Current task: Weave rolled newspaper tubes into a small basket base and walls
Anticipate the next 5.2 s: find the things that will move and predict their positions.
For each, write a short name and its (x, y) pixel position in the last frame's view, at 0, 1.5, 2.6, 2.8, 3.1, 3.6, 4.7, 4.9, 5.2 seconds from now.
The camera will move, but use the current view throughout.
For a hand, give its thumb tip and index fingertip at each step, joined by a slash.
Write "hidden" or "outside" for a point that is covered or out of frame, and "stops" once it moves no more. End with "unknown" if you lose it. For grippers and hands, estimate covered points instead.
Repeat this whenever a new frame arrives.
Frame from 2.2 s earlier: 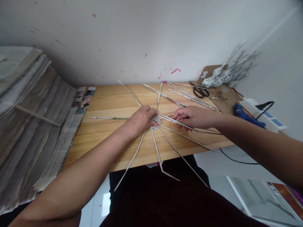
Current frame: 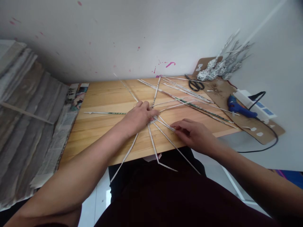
woven newspaper basket base with radiating tubes: (151, 117) (151, 118) (151, 117) (152, 116) (152, 115) (147, 111) (145, 109) stops
left hand: (153, 117)/(159, 114) (152, 118)/(159, 116) (153, 118)/(159, 116) (153, 118)/(159, 116) (152, 116)/(159, 114) (148, 106)/(152, 106) (149, 99)/(150, 101) stops
right hand: (178, 132)/(171, 128) (162, 119)/(162, 119) (173, 133)/(173, 135) (170, 128)/(169, 128) (169, 121)/(170, 121) (158, 103)/(158, 109) (149, 97)/(149, 106) stops

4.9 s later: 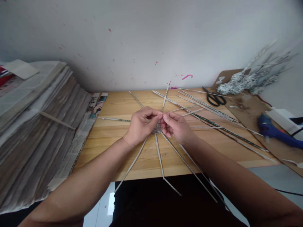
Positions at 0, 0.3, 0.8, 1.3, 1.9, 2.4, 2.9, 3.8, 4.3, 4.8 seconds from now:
left hand: (163, 116)/(163, 116) (163, 116)/(164, 116) (161, 117)/(162, 118) (160, 113)/(159, 115) (157, 109)/(159, 110) (81, 158)/(87, 174) (103, 217)/(114, 199) (158, 128)/(164, 129) (155, 130)/(162, 129) (153, 131)/(156, 132)
right hand: (163, 115)/(162, 122) (163, 114)/(163, 122) (163, 115)/(163, 123) (165, 114)/(163, 121) (166, 112)/(164, 118) (174, 108)/(173, 113) (166, 115)/(168, 117) (163, 126)/(165, 128) (162, 127)/(166, 127) (160, 128)/(158, 123)

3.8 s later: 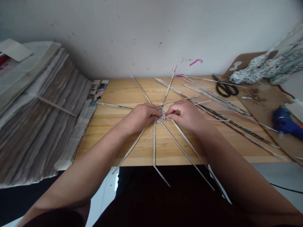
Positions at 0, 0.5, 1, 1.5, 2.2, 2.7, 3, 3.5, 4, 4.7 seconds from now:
left hand: (159, 118)/(165, 119) (156, 120)/(163, 119) (153, 121)/(157, 122) (153, 122)/(154, 125) (151, 121)/(152, 124) (148, 110)/(148, 111) (147, 116)/(146, 116) (146, 114)/(145, 115) (146, 113)/(146, 114) (147, 112)/(152, 112)
right hand: (164, 116)/(167, 118) (164, 118)/(168, 117) (161, 118)/(159, 113) (162, 118)/(160, 119) (158, 121)/(157, 119) (153, 121)/(154, 116) (153, 121)/(151, 112) (153, 121)/(151, 115) stops

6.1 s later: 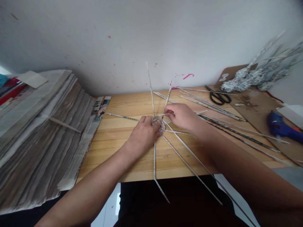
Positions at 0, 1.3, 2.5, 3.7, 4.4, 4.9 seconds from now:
left hand: (161, 133)/(161, 122) (161, 132)/(160, 120) (162, 133)/(166, 119) (167, 130)/(167, 121) (163, 130)/(165, 123) (164, 130)/(167, 124)
right hand: (169, 113)/(165, 115) (172, 119)/(167, 120) (166, 122)/(165, 123) (188, 136)/(175, 130) (179, 132)/(170, 131) (175, 127)/(175, 131)

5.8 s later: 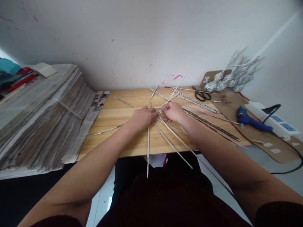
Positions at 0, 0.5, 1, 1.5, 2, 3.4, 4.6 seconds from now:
woven newspaper basket base with radiating tubes: (152, 117) (151, 116) (151, 117) (150, 117) (150, 118) (150, 123) (150, 119)
right hand: (159, 110)/(163, 111) (172, 132)/(175, 133) (163, 128)/(164, 131) (171, 142)/(169, 141) (178, 158)/(180, 157) (149, 127)/(149, 127) (157, 120)/(157, 123)

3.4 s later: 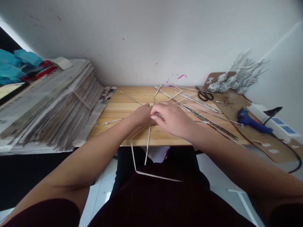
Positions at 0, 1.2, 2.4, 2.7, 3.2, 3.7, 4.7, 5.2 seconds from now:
right hand: (152, 119)/(152, 119) (159, 115)/(159, 118) (161, 122)/(159, 124) (158, 116)/(153, 116) (155, 116)/(154, 116) (151, 117)/(153, 115) (148, 119)/(150, 113) (152, 120)/(153, 114)

